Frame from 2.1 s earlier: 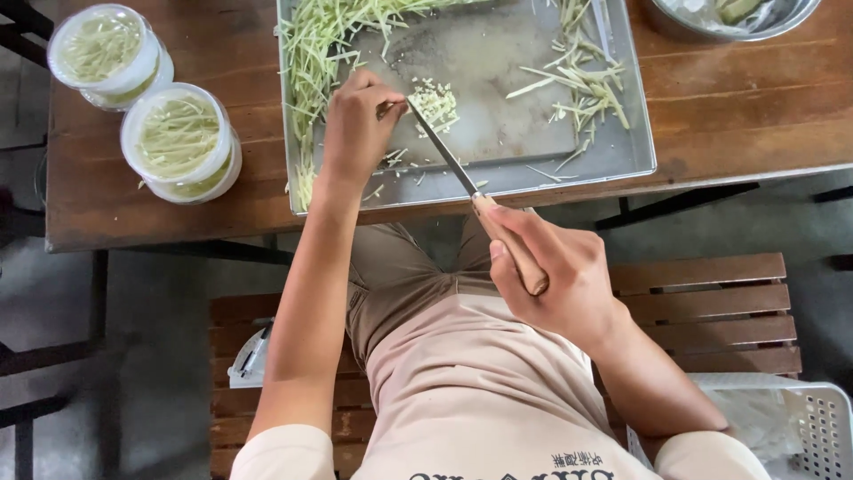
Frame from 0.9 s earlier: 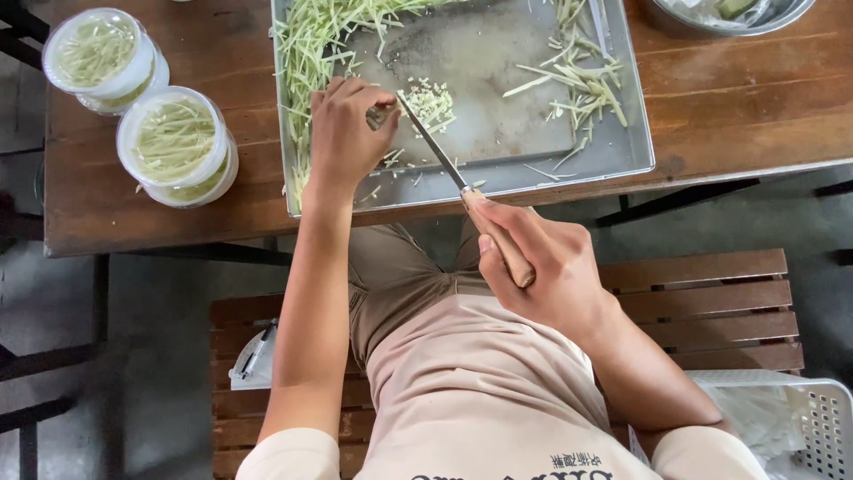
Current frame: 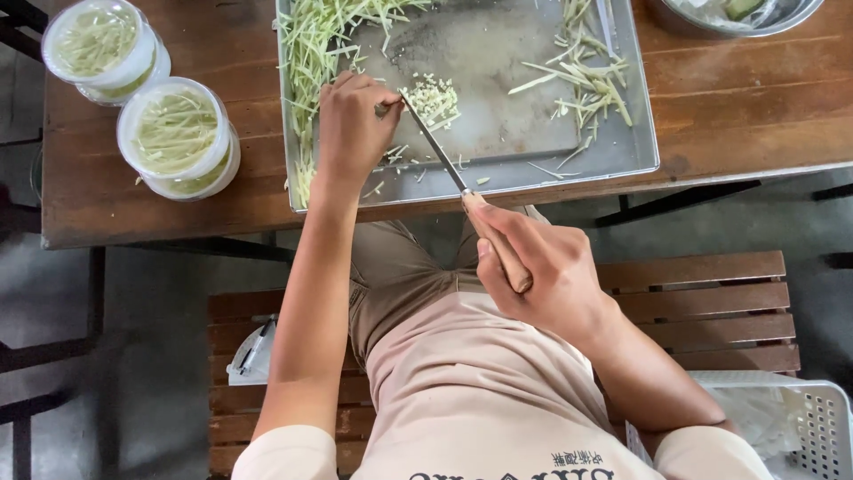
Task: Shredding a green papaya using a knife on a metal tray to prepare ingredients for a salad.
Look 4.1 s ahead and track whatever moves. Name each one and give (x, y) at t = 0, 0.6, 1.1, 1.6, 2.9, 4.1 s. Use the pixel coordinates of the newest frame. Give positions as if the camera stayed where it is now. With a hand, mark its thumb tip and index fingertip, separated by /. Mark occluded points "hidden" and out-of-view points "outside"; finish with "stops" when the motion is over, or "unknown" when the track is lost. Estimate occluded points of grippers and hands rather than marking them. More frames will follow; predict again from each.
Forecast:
right hand: (496, 237)/(475, 208) (507, 245)/(497, 217) (497, 229)/(476, 198) (506, 238)/(484, 208) (500, 248)/(490, 221) (488, 230)/(469, 196)

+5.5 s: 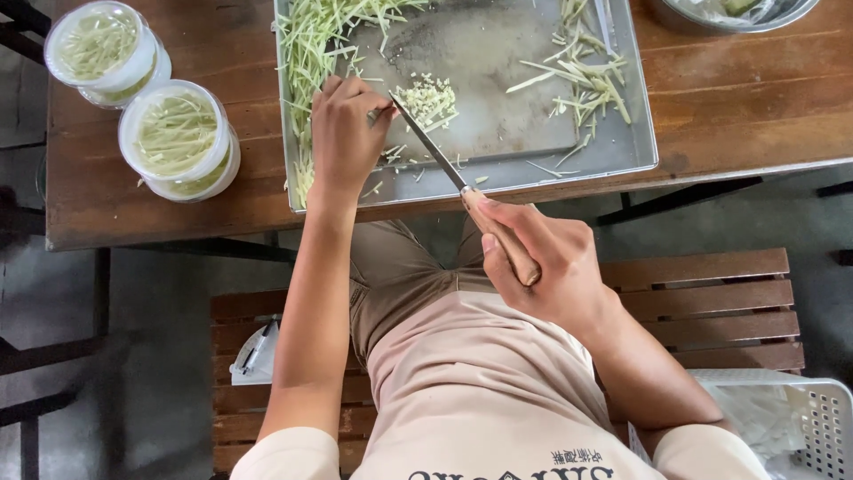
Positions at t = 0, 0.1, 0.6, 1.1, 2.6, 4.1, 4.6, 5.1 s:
left hand: (399, 110)/(391, 105) (397, 109)/(390, 106) (393, 111)/(389, 105) (388, 105)/(386, 103) (385, 109)/(387, 110) (389, 110)/(386, 104) (382, 114)/(385, 102) (381, 109)/(384, 106)
right hand: (496, 235)/(484, 210) (495, 236)/(482, 208) (483, 252)/(465, 216) (497, 243)/(484, 216) (487, 248)/(463, 218) (494, 247)/(483, 222) (492, 246)/(476, 216) (495, 246)/(484, 221)

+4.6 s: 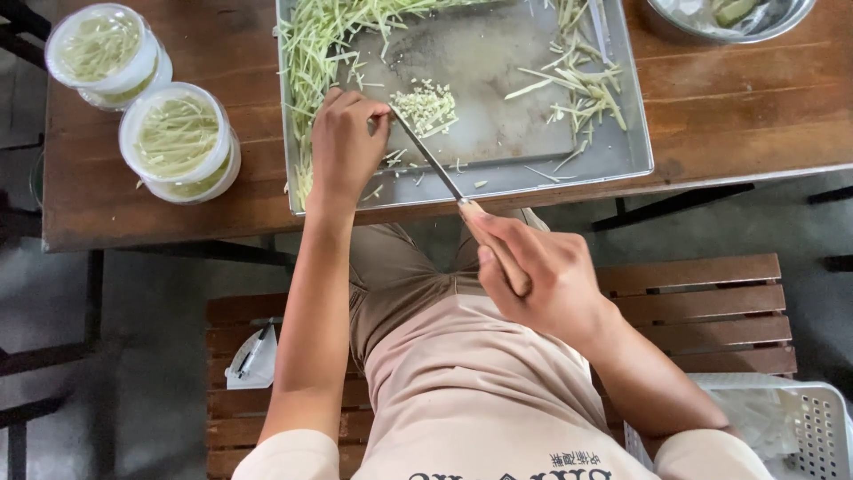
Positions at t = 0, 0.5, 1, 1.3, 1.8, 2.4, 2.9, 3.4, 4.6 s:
wooden-handled knife: (461, 200) (464, 199) (468, 207) (465, 199) (460, 200) (458, 197) (461, 203) (458, 198) (512, 183)
left hand: (383, 118)/(387, 107) (383, 113)/(385, 111) (384, 115)/(380, 119) (380, 115)/(378, 118) (383, 115)/(380, 117) (377, 114)/(375, 122) (381, 115)/(373, 119) (376, 117)/(375, 125) (415, 129)/(428, 95)
right hand: (493, 248)/(478, 219) (496, 248)/(486, 223) (506, 252)/(491, 231) (499, 246)/(488, 224) (495, 243)/(476, 219) (494, 237)/(474, 210) (499, 246)/(480, 222) (495, 236)/(472, 209) (538, 250)/(520, 197)

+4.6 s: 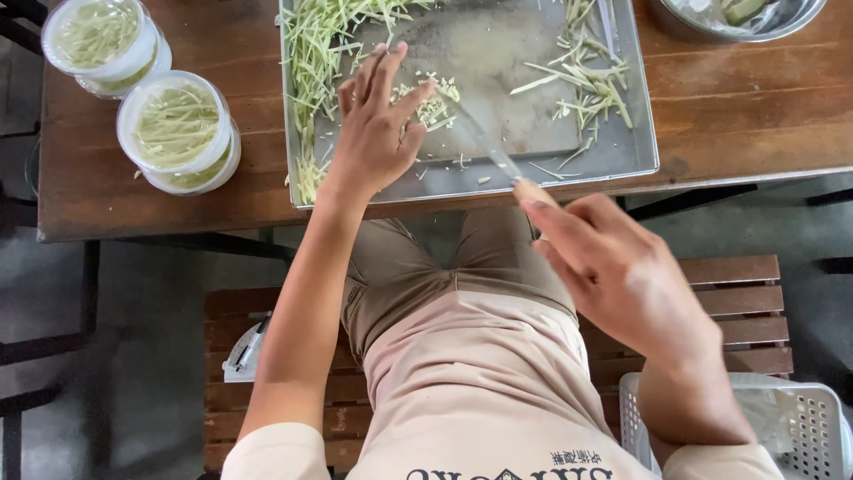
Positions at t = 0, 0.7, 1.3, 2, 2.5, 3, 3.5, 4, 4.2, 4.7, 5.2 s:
wooden-handled knife: (517, 180) (555, 182) (549, 204) (545, 207) (525, 211) (538, 215) (515, 220) (515, 211) (523, 219) (516, 214) (517, 213)
left hand: (418, 123)/(432, 89) (442, 121)/(435, 112) (458, 115)/(447, 117) (448, 113)/(441, 118) (449, 113)/(439, 118) (444, 112)/(445, 120) (445, 116)/(443, 123) (444, 117)/(443, 122) (445, 117)/(442, 121) (443, 117)/(444, 124) (435, 117)/(434, 127)
right hand: (542, 248)/(526, 194) (599, 228)/(595, 202) (589, 250)/(587, 223) (587, 254)/(580, 229) (531, 259)/(553, 241) (571, 259)/(549, 229) (538, 270)/(521, 239) (539, 257)/(521, 223) (550, 266)/(529, 235) (543, 262)/(523, 230) (544, 258)/(525, 228)

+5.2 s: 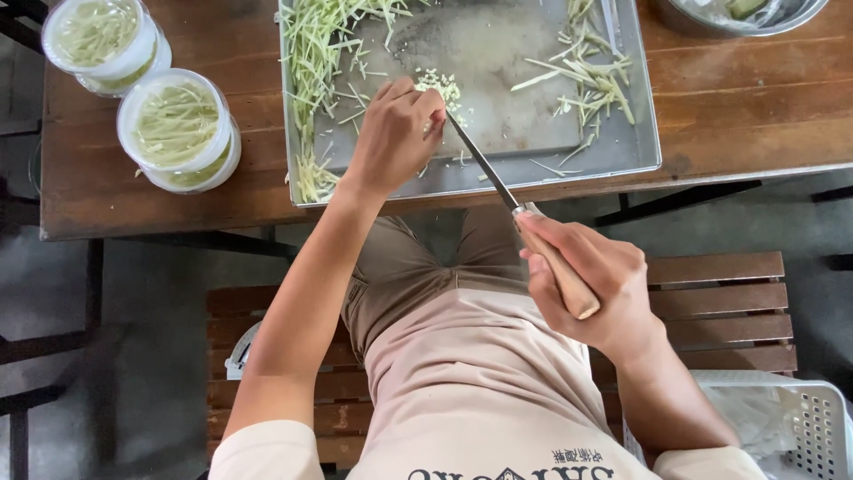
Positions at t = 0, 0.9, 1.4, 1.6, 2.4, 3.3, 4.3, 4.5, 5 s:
wooden-handled knife: (517, 211) (526, 214) (513, 213) (507, 212) (520, 219) (523, 213) (523, 208) (521, 211) (500, 217)
right hand: (545, 256)/(525, 225) (557, 260)/(533, 232) (538, 259)/(519, 225) (532, 260)/(514, 225) (554, 263)/(529, 235) (553, 254)/(533, 227) (554, 249)/(531, 220) (553, 253)/(531, 224) (523, 264)/(505, 231)

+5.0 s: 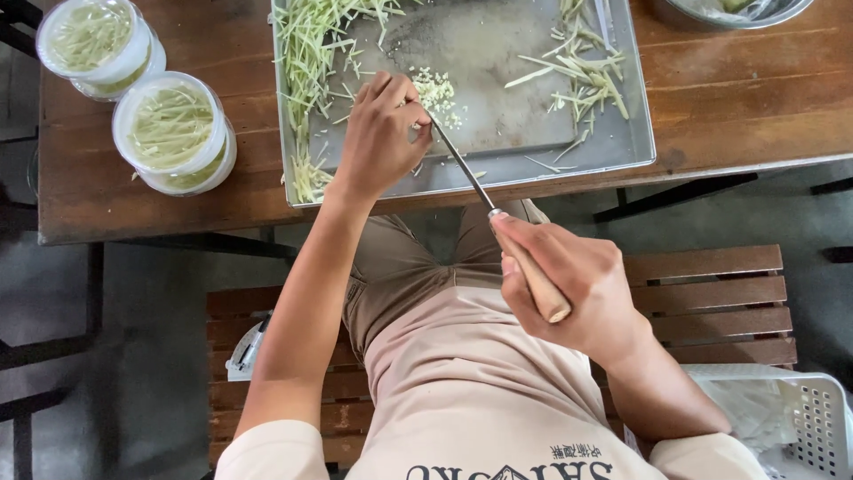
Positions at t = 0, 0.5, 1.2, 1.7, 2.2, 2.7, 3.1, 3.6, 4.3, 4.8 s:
left hand: (428, 122)/(422, 123) (425, 122)/(420, 128) (424, 119)/(415, 127) (422, 120)/(416, 129) (417, 124)/(414, 131) (422, 123)/(413, 127) (411, 108)/(406, 115) (420, 122)/(414, 125) (371, 91)/(373, 99) (409, 114)/(406, 115)
right hand: (517, 260)/(499, 228) (536, 256)/(512, 227) (515, 259)/(497, 226) (520, 256)/(501, 227) (535, 260)/(511, 229) (538, 261)/(515, 232) (535, 253)/(514, 227) (516, 249)/(501, 218) (519, 251)/(499, 224) (531, 238)/(510, 213)

